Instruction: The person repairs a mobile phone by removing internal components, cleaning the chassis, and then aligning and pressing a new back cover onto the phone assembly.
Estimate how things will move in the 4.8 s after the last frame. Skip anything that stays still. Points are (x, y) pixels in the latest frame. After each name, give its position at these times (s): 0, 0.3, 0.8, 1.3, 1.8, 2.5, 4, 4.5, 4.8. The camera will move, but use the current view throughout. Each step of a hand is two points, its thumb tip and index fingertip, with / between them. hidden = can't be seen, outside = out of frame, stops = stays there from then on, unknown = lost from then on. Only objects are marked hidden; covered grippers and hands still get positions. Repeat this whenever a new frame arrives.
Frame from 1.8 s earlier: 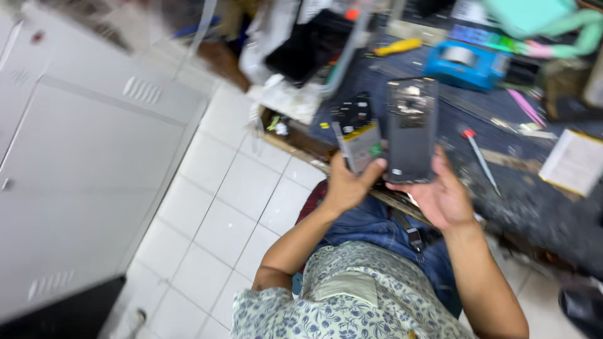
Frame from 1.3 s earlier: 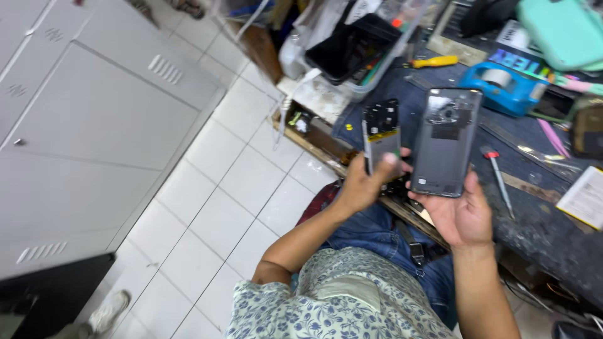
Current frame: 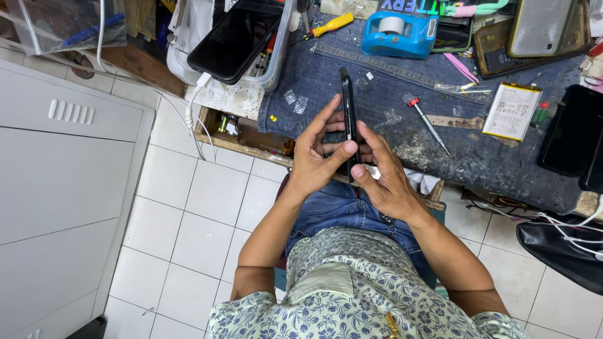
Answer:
black Realme smartphone: (348, 122) (345, 123) (348, 124) (390, 108) (402, 116) (364, 127) (393, 142) (390, 133) (386, 133)
dark phone back cover: (352, 122) (350, 123) (353, 124) (407, 92) (405, 113) (366, 123) (394, 138) (392, 129) (387, 130)
left hand: (355, 145)/(337, 97) (355, 146)/(337, 97) (360, 147)/(341, 96) (401, 133)/(384, 92) (385, 120)/(388, 102) (356, 130)/(354, 115) (381, 142)/(384, 130) (372, 131)/(370, 115) (368, 129)/(369, 123)
right hand: (354, 169)/(360, 123) (352, 171)/(358, 124) (354, 171)/(360, 125) (400, 106)/(421, 81) (399, 129)/(420, 108) (376, 139)/(383, 123) (409, 149)/(416, 137) (408, 147)/(416, 134) (398, 145)/(405, 132)

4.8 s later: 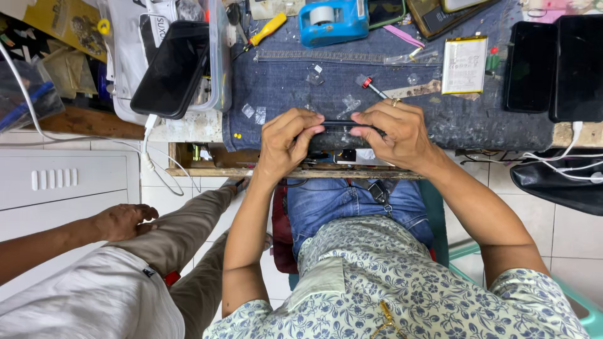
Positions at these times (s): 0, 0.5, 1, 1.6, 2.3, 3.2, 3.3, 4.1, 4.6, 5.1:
black Realme smartphone: (337, 125) (331, 128) (273, 127) (277, 119) (279, 112) (301, 103) (296, 106) stops
small black SIM tray: (315, 78) (315, 78) (310, 78) (326, 95) (326, 100) hidden hidden (337, 109) stops
left hand: (318, 127)/(318, 121) (316, 135)/(312, 122) (266, 131)/(259, 122) (264, 119)/(255, 110) (269, 110)/(257, 97) (323, 103)/(320, 98) (329, 104)/(321, 100) (325, 101)/(320, 107) stops
right hand: (354, 134)/(355, 120) (352, 120)/(349, 109) (310, 72)/(299, 67) (335, 92)/(337, 88) (337, 100)/(342, 94) (352, 106)/(347, 81) (343, 113)/(340, 88) (353, 115)/(353, 108) stops

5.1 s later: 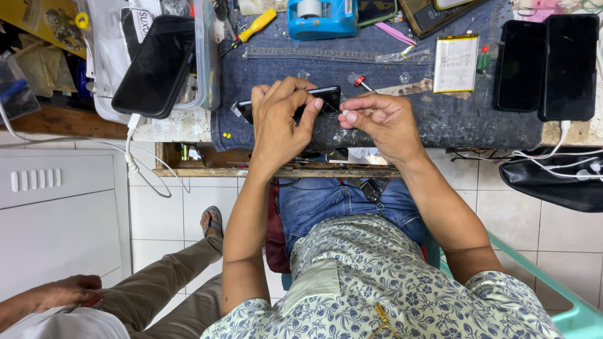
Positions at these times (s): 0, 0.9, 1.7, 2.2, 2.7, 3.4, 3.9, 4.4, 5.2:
small black SIM tray: (334, 108) (328, 113) (326, 116) (324, 112) (326, 111) (325, 108) (325, 112) (319, 105) hidden
left hand: (320, 100)/(314, 106) (322, 105)/(317, 107) (325, 119)/(317, 115) (323, 116)/(317, 111) (322, 119)/(315, 114) (322, 117)/(317, 113) (324, 124)/(317, 118) stops
right hand: (350, 114)/(346, 105) (334, 116)/(335, 105) (333, 120)/(335, 111) (327, 119)/(335, 109) (328, 120)/(335, 105) (328, 118)/(336, 104) (332, 121)/(335, 106) (330, 101)/(329, 94) (327, 115)/(330, 107)

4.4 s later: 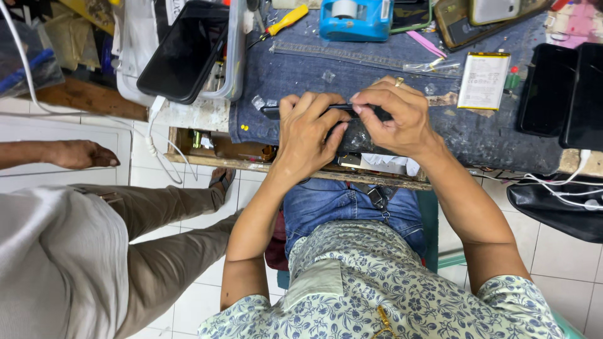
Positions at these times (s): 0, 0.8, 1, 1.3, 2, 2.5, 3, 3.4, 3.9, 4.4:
black Realme smartphone: (322, 111) (320, 111) (321, 109) (342, 84) (345, 85) stops
left hand: (345, 127)/(345, 120) (344, 127)/(345, 118) (331, 123)/(341, 118) (333, 90)/(317, 85) (301, 41)/(378, 48) (305, 41)/(379, 50) stops
right hand: (358, 103)/(359, 96) (352, 117)/(358, 109) (355, 113)/(355, 105) (363, 116)/(382, 82) (366, 119)/(362, 109) stops

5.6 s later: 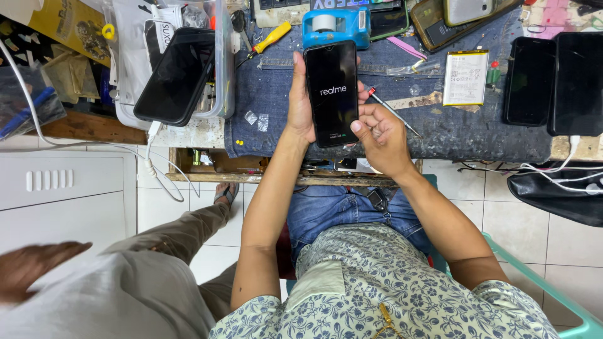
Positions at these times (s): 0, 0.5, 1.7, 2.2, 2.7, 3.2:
black Realme smartphone: (333, 94) (337, 84) (345, 63) (339, 63) (333, 61) (334, 58)
red-capped precision screwdriver: (394, 112) (399, 106) (428, 106) stops
left hand: (292, 57)/(354, 60) (330, 87)/(335, 77) (338, 63)/(340, 53) (330, 64)/(329, 50) (317, 61)/(317, 49) (225, 98)/(262, 82)
right hand: (354, 123)/(350, 112) (397, 110)/(403, 102) (426, 106)/(433, 102) stops

